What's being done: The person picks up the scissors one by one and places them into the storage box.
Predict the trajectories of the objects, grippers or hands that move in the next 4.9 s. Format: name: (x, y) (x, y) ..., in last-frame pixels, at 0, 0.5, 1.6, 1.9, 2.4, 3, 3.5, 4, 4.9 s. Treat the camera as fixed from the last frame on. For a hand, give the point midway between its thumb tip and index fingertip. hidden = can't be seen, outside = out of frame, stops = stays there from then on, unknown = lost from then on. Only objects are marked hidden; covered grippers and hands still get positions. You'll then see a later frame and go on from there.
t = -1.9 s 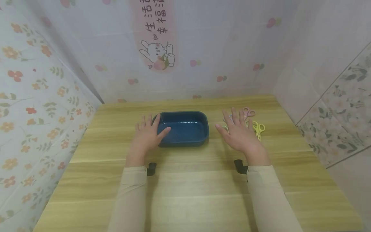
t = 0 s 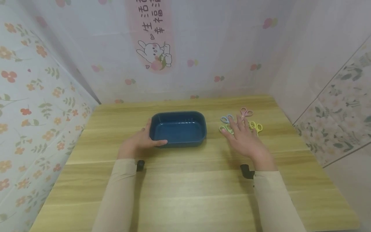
yellow scissors: (256, 129) hidden (255, 137) (255, 134) (256, 135) (254, 137) (254, 142) (255, 144) (259, 136)
right hand: (228, 122) (235, 115) (246, 115) (254, 120) (259, 129) (264, 132) (266, 148) (266, 149) (270, 138)

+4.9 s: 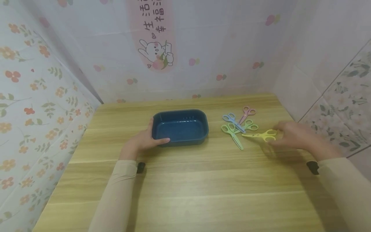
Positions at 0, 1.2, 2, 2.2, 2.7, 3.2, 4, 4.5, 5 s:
yellow scissors: (262, 135) (244, 110) (222, 104) (214, 104) (185, 114) (170, 126) (169, 133) (170, 137) (176, 137)
right hand: (273, 137) (254, 110) (232, 104) (224, 104) (196, 116) (180, 127) (179, 133) (181, 135) (178, 124)

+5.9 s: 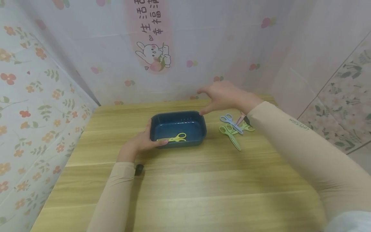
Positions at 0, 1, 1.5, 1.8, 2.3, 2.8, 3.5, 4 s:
right hand: (200, 104) (222, 103) (236, 107) (243, 111) (247, 118) (248, 123) (249, 127) (254, 136)

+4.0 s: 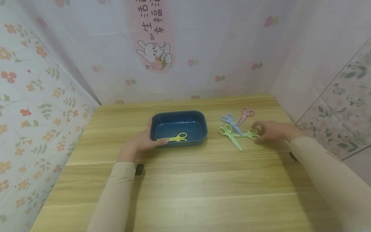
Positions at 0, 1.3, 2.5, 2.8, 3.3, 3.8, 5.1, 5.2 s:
green scissors: (246, 134) (252, 136) (223, 106) (214, 102) (203, 99) (188, 103) (174, 122) (173, 122)
right hand: (256, 136) (262, 137) (235, 108) (226, 104) (212, 100) (197, 105) (184, 122) (183, 123)

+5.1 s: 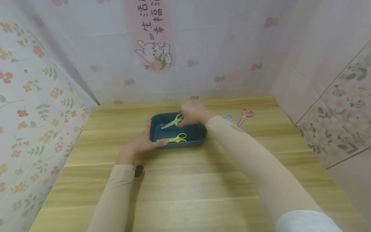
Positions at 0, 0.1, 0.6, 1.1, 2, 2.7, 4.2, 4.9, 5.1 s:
green scissors: (174, 122) (173, 123) (171, 126) (172, 130) stops
pink scissors: (244, 117) (244, 117) (244, 117) (244, 117) (244, 117) (244, 117) (244, 117) (246, 122) (247, 125)
right hand: (184, 122) (183, 124) (181, 128) (179, 125) (185, 111) (207, 100) (251, 110) (255, 126) (258, 130)

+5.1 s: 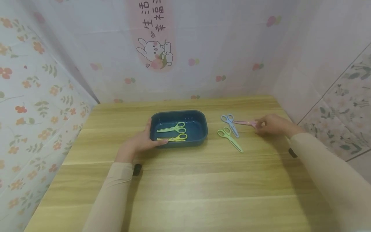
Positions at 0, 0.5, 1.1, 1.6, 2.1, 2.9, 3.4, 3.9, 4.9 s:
pink scissors: (249, 123) (250, 124) (251, 124) (252, 125) (251, 125) (256, 102) (241, 91) (218, 93) (189, 103)
right hand: (259, 130) (257, 124) (261, 127) (261, 127) (262, 126) (267, 104) (252, 92) (228, 94) (197, 106)

